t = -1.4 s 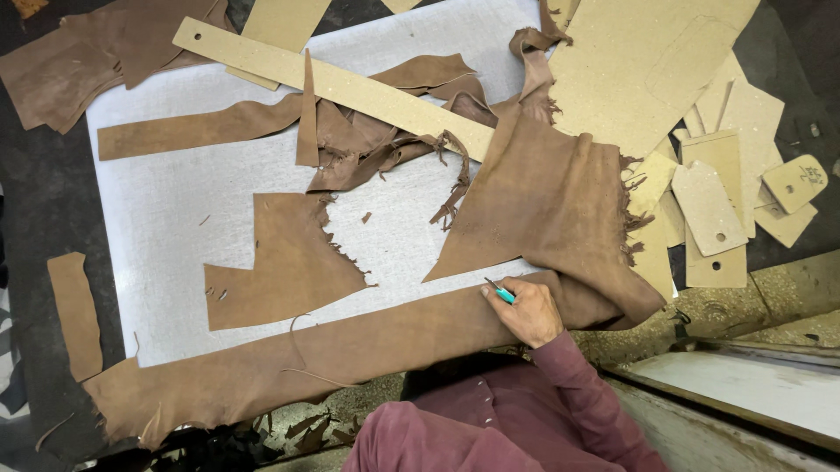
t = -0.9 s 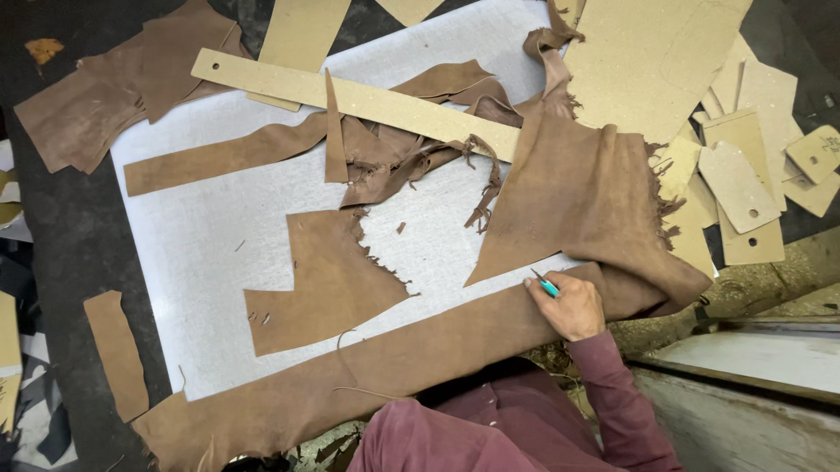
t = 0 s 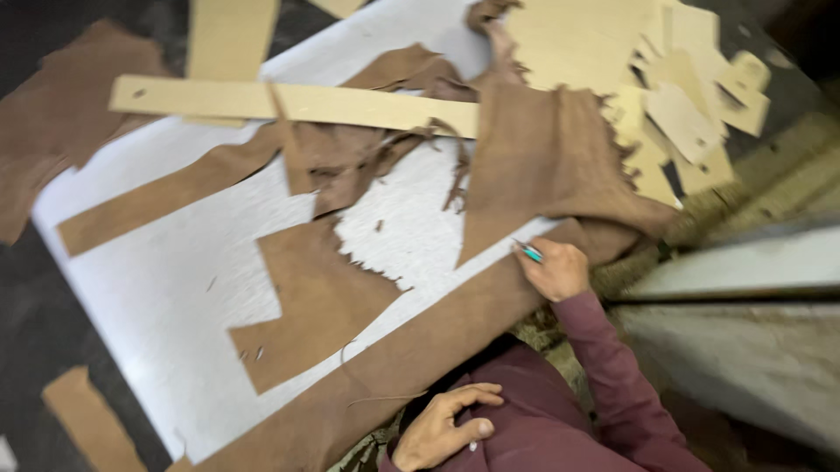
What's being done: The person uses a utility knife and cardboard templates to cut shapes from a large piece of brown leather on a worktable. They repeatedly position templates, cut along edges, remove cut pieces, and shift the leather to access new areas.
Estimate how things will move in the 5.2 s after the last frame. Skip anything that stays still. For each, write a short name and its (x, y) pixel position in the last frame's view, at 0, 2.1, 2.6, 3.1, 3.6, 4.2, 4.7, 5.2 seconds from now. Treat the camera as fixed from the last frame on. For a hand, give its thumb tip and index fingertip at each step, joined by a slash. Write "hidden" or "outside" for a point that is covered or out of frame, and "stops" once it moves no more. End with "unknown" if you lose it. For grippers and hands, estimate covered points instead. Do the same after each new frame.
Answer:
teal utility knife: (530, 252) hidden (531, 242) (533, 240) (533, 240) (530, 239) (527, 254) (515, 265)
short pale tag-shaped template: (681, 122) hidden (500, 217) (500, 215) (500, 216) (501, 215) (492, 228) (483, 235)
left hand: (492, 433)/(499, 404) (353, 299)/(262, 284) (362, 269)/(267, 242) (410, 302)/(343, 268) (63, 443)/(94, 349) outside (192, 207)/outside (187, 136)/(30, 64)

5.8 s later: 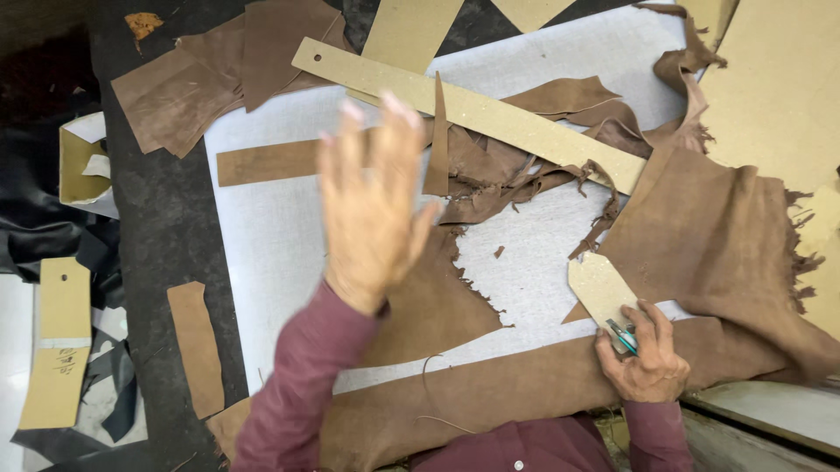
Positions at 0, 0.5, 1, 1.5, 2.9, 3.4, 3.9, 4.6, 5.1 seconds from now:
teal utility knife: (625, 338) (623, 332) (618, 331) (653, 355) (690, 333) (712, 335) (693, 342) (664, 352) (531, 367)
short pale tag-shaped template: (605, 296) (603, 291) (602, 291) (643, 306) (792, 226) stops
left hand: (443, 217)/(392, 134) (477, 302)/(435, 245) (483, 321)/(442, 260) (481, 395)/(474, 354) (233, 165)/outside (315, 319)/(350, 318) (339, 344)/(349, 320) (513, 352)/(458, 294) (351, 356)/(346, 351)
right hand: (604, 331)/(626, 310) (604, 325)/(627, 301) (600, 325)/(627, 298) (634, 348)/(692, 317) (666, 331)/(699, 292) (688, 328)/(719, 304) unknown

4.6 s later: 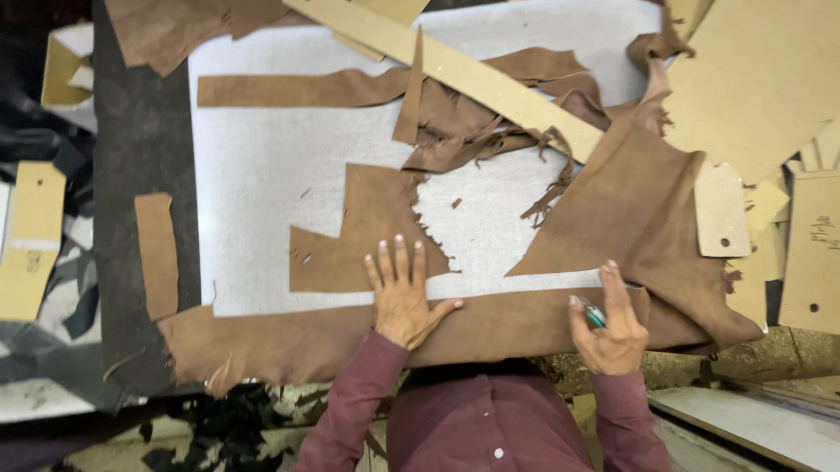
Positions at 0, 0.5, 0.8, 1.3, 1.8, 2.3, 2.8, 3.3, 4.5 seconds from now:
teal utility knife: (595, 315) (473, 315) (461, 311) (460, 313) (472, 309) (492, 313) (675, 358) (835, 305) (826, 271)
wide rectangular labeled template: (814, 249) (814, 249) (814, 249) (814, 249) (814, 249) (814, 249) (814, 249) (815, 247) outside
large brown leather hide: (637, 229) (637, 229) (637, 229) (637, 229) (637, 229) (637, 229) (637, 229) (622, 231) (612, 235)
left hand: (460, 303)/(417, 243) (308, 286)/(304, 281) (323, 261)/(328, 248) (321, 210)/(325, 195) (369, 260)/(359, 259) (369, 271)/(359, 256) (382, 265)/(359, 255) (627, 296)/(618, 276) (710, 314)/(716, 279)
right hand: (577, 300)/(608, 265) (469, 315)/(468, 276) (459, 311)/(460, 278) (457, 306)/(460, 283) (462, 304)/(469, 268) (471, 308)/(474, 301) (662, 337)/(683, 327) (790, 295)/outside (788, 270)/outside

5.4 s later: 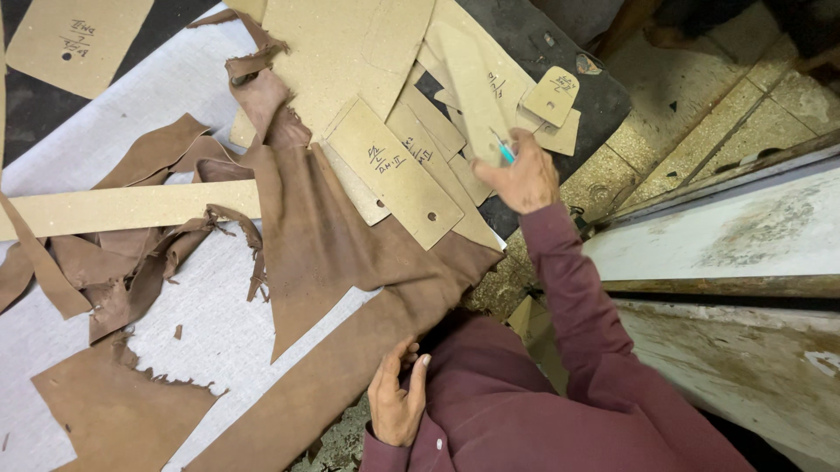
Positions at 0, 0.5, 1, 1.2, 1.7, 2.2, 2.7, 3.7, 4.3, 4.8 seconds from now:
teal utility knife: (505, 152) (511, 157) (509, 162) (417, 232) (456, 163) (399, 301) (335, 455) (540, 214) (528, 243) (415, 329)
narrow rectangular cardboard template: hidden hidden hidden hidden hidden hidden hidden (500, 164) (484, 203) (319, 296)
long pale cardboard template: (474, 92) (388, 195) stops
curved tapered labeled template: (496, 68) (479, 81) (462, 152) (299, 178) (341, 173) (434, 169) (393, 164) stops
left hand: (425, 361)/(410, 338) (442, 386)/(437, 380) (415, 378)/(412, 367) (412, 383)/(406, 367) (438, 408)/(446, 402) (433, 423)/(422, 438) outside (384, 406)/(378, 404) (375, 417)/(365, 405) outside
right hand: (466, 171)/(511, 131) (488, 158)/(528, 124) (467, 178)/(475, 148) (403, 240)/(403, 206) (422, 190)/(431, 176) (452, 175)/(458, 159) (319, 458)/(314, 447) (516, 197)/(538, 183) (496, 244)/(501, 253) (382, 338)/(386, 323)

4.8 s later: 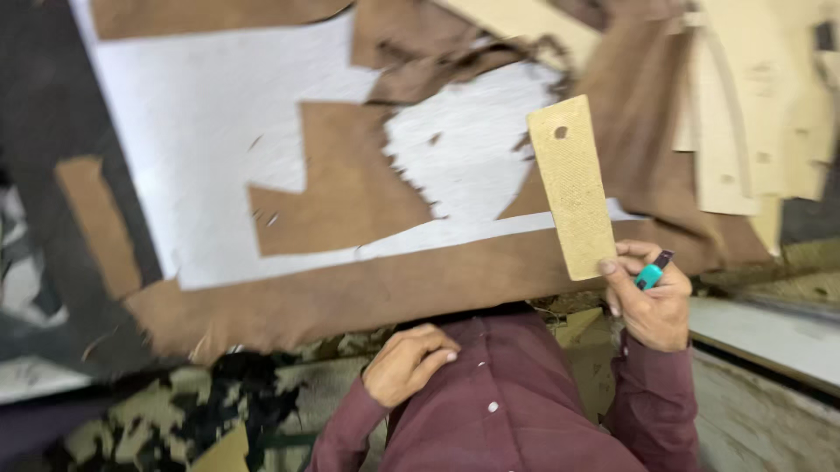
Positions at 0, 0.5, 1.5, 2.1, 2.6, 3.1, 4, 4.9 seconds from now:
teal utility knife: (651, 274) (439, 191) (437, 262) (453, 257) (363, 254) (461, 240) (453, 258) (509, 192)
narrow rectangular cardboard template: (572, 187) (368, 223) (352, 226) (358, 222) (374, 221) (371, 223) (364, 226) (366, 230)
left hand: (444, 354)/(446, 349) (301, 271)/(288, 254) (289, 264)/(283, 254) (296, 263)/(289, 252) (341, 221)/(375, 213) (345, 228)/(391, 214) (379, 245)/(404, 212) (426, 316)/(386, 237)
right hand: (605, 262)/(611, 251) (425, 200)/(424, 190) (436, 256)/(429, 223) (443, 260)/(449, 223) (368, 265)/(349, 249) (406, 253)/(392, 239) (457, 271)/(453, 251) (447, 199)/(423, 186)

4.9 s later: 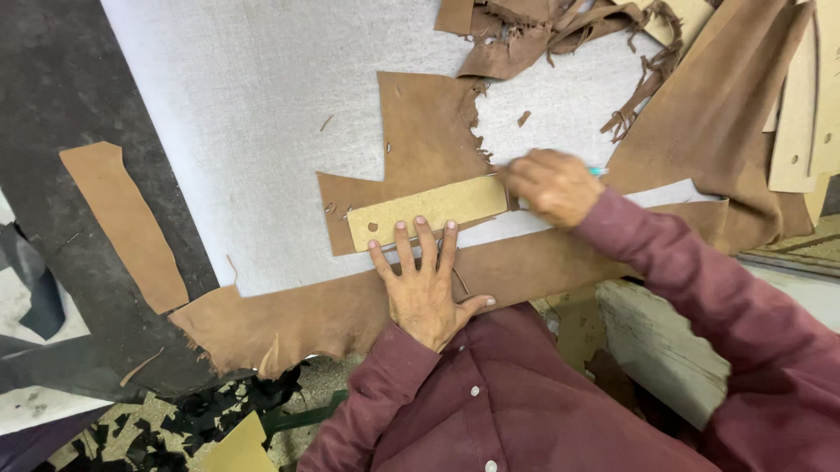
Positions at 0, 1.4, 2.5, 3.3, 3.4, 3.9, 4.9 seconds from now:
teal utility knife: (591, 172) (437, 295) (588, 191) (418, 302) (420, 308) (447, 288) (483, 269)
narrow rectangular cardboard template: (428, 212) (450, 202) (306, 156) (320, 146) (320, 146) (313, 156) (197, 121)
L-shaped brown leather offcut: (420, 151) (420, 151) (420, 151) (420, 151) (420, 151) (420, 151) (456, 235)
rectangular brown leather strip: hidden hidden (503, 169) (134, 230) (143, 232) (123, 251) (123, 251)
left hand: (491, 299)/(449, 220) (423, 206)/(452, 179) (369, 206)/(340, 157) (124, 218)/(68, 174) (144, 234)/(61, 184) (265, 227)/(238, 201) (440, 306)/(429, 290)
right hand: (516, 177)/(491, 164) (435, 295)/(436, 272) (552, 176)/(564, 171) (393, 302)/(394, 281) (395, 308)/(396, 286) (427, 276)/(432, 254) (457, 248)/(452, 244)

